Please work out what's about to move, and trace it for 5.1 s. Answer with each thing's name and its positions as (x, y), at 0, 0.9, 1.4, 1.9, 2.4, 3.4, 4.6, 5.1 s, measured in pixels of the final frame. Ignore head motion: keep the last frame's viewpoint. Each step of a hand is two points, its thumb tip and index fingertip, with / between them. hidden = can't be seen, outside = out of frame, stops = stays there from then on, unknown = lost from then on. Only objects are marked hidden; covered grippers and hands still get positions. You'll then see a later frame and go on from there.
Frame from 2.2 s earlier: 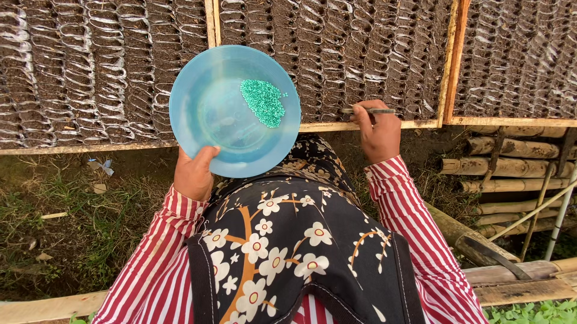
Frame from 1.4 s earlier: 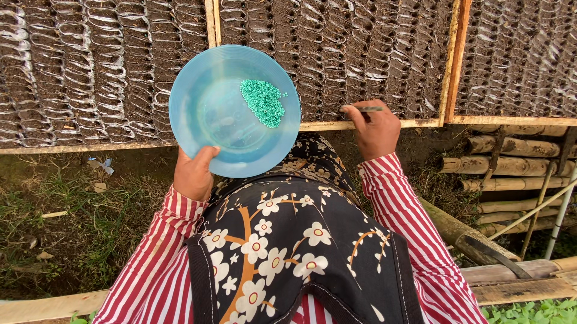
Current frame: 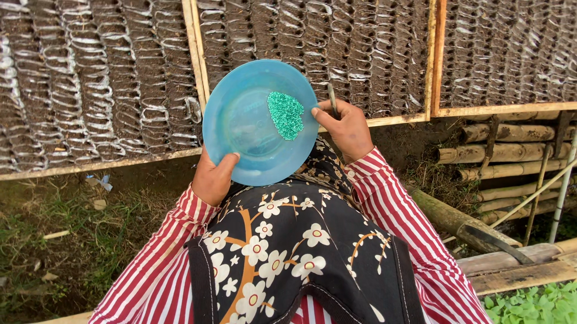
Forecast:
blue plastic plate of green seeds: (261, 122) (257, 105) (253, 108) (250, 107) (248, 104) (245, 101) (278, 104) (280, 104)
small wooden stick: (334, 101) (360, 113) (360, 111) (360, 109) (359, 110) (359, 100) (350, 77) (353, 84)
left hand: (234, 154)/(231, 132) (240, 144)/(230, 125) (240, 149)/(223, 128) (236, 147)/(217, 128) (238, 143)/(217, 122) (234, 141)/(215, 119) (256, 141)/(249, 120) (259, 141)/(250, 119)
right hand: (315, 108)/(315, 109) (354, 119)/(354, 114) (352, 120)/(354, 117) (351, 121)/(353, 118) (351, 120)/(354, 117) (352, 106)/(353, 100) (324, 97)/(333, 82) (333, 97)/(334, 94)

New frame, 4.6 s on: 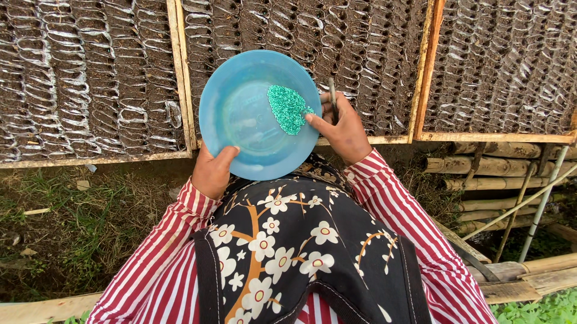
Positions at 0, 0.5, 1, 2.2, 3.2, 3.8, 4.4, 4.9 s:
blue plastic plate of green seeds: (261, 115) (262, 115) (264, 116) (236, 108) (259, 107) (254, 105) (262, 103) (267, 102)
small wooden stick: (334, 97) (336, 105) (341, 107) (348, 93) (338, 87) (361, 75) (342, 80) (347, 78)
left hand: (235, 150)/(229, 128) (238, 151)/(230, 127) (240, 153)/(233, 127) (219, 148)/(205, 124) (239, 145)/(229, 121) (237, 143)/(226, 119) (243, 142)/(233, 119) (248, 139)/(238, 116)
right hand: (305, 115)/(317, 99) (314, 116)/(317, 112) (312, 117)/(317, 114) (343, 96)/(342, 93) (314, 104)/(315, 96) (342, 81)/(344, 78) (321, 95)/(322, 88) (323, 90)/(323, 87)

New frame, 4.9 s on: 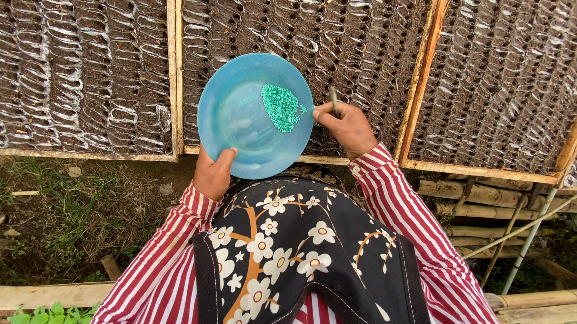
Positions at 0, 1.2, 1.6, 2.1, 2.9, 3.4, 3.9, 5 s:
blue plastic plate of green seeds: (256, 116) (253, 113) (254, 112) (254, 110) (262, 105) (269, 103) (266, 101) (264, 89)
small wooden stick: (335, 102) (332, 96) (336, 94) (360, 80) (335, 87) (346, 79) (373, 65) (340, 63)
left hand: (234, 151)/(226, 127) (235, 150)/(224, 125) (233, 148)/(223, 123) (234, 147)/(225, 123) (242, 143)/(233, 118) (248, 140)/(239, 115) (250, 139)/(236, 117) (245, 127)/(234, 103)
right hand: (311, 111)/(312, 108) (309, 108)/(309, 99) (313, 102)/(311, 101) (338, 83)/(339, 80) (305, 104)/(308, 98) (320, 88)/(322, 89) (346, 72)/(346, 71) (312, 74)/(313, 72)

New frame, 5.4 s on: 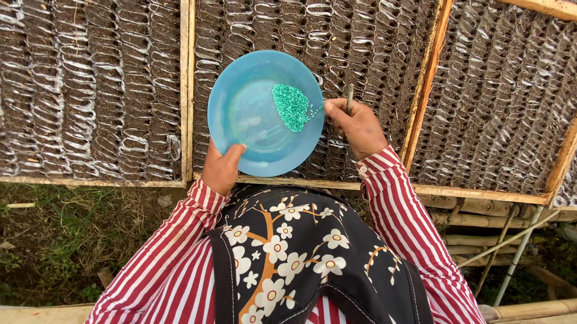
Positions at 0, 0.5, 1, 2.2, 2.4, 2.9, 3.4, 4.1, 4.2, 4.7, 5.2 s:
blue plastic plate of green seeds: (266, 113) (266, 109) (262, 99) (269, 99) (264, 97) (264, 95) (268, 93) (265, 87) (264, 86) (264, 82) (269, 79)
small wooden stick: (350, 99) (369, 101) (365, 85) (374, 72) (369, 62) (365, 59) (339, 79) (379, 48) (377, 43) (372, 39) (340, 61)
left hand: (241, 149)/(235, 124) (239, 140)/(239, 117) (237, 130)/(233, 108) (243, 130)/(240, 109) (239, 128)/(236, 109) (239, 126)/(236, 106) (243, 126)/(239, 104) (242, 118)/(239, 98) (241, 116)/(238, 98) (244, 117)/(238, 96) (246, 113)/(241, 94)
right hand: (325, 105)/(323, 106) (339, 104)/(342, 101) (349, 84)/(348, 80) (346, 71)/(345, 73) (351, 61)/(348, 62) (356, 56)/(353, 53) (311, 92)/(315, 88) (353, 48)/(351, 49) (353, 43)/(352, 44) (359, 35)/(356, 34) (314, 72)/(317, 67)

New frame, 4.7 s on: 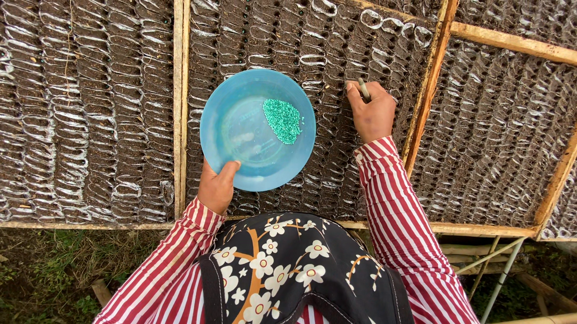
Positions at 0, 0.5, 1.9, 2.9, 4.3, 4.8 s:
blue plastic plate of green seeds: (258, 130) (262, 129) (264, 117) (258, 107) stops
small wooden stick: (364, 90) (333, 115) (349, 90) (359, 58) (341, 81) (339, 91)
left hand: (237, 165)/(231, 144) (239, 163)/(235, 144) (240, 152)/(237, 128) (236, 143)/(231, 120) stops
right hand: (352, 86)/(349, 84) (307, 126)/(310, 119) (325, 101)/(325, 94) (351, 59)/(353, 54) (314, 94)/(314, 85) (307, 97)/(306, 96)

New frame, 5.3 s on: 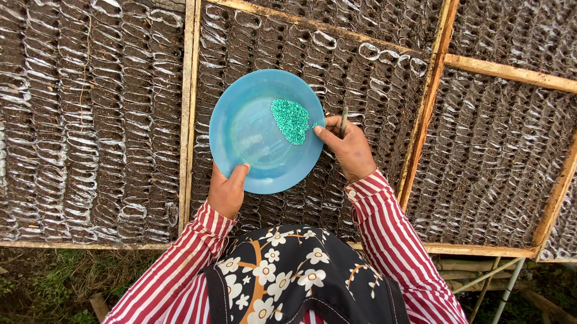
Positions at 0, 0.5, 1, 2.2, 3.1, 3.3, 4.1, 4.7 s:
blue plastic plate of green seeds: (267, 131) (268, 124) (264, 113) (272, 96) (269, 99) stops
small wooden stick: (343, 121) (352, 114) (370, 67) (384, 59) (367, 58) (366, 57) (386, 55) (382, 68)
left hand: (246, 167)/(240, 145) (244, 160)/(246, 135) (241, 147)/(236, 125) (252, 129)/(241, 103) (249, 132)/(235, 105) (248, 133)/(234, 106) (248, 133)/(236, 106) (248, 135)/(240, 112)
right hand: (313, 125)/(314, 123) (325, 115)/(325, 113) (359, 63)/(358, 61) (358, 62)/(357, 60) (365, 59)/(363, 52) (364, 59)/(362, 52) (380, 57)/(381, 52) (382, 69)/(378, 63)

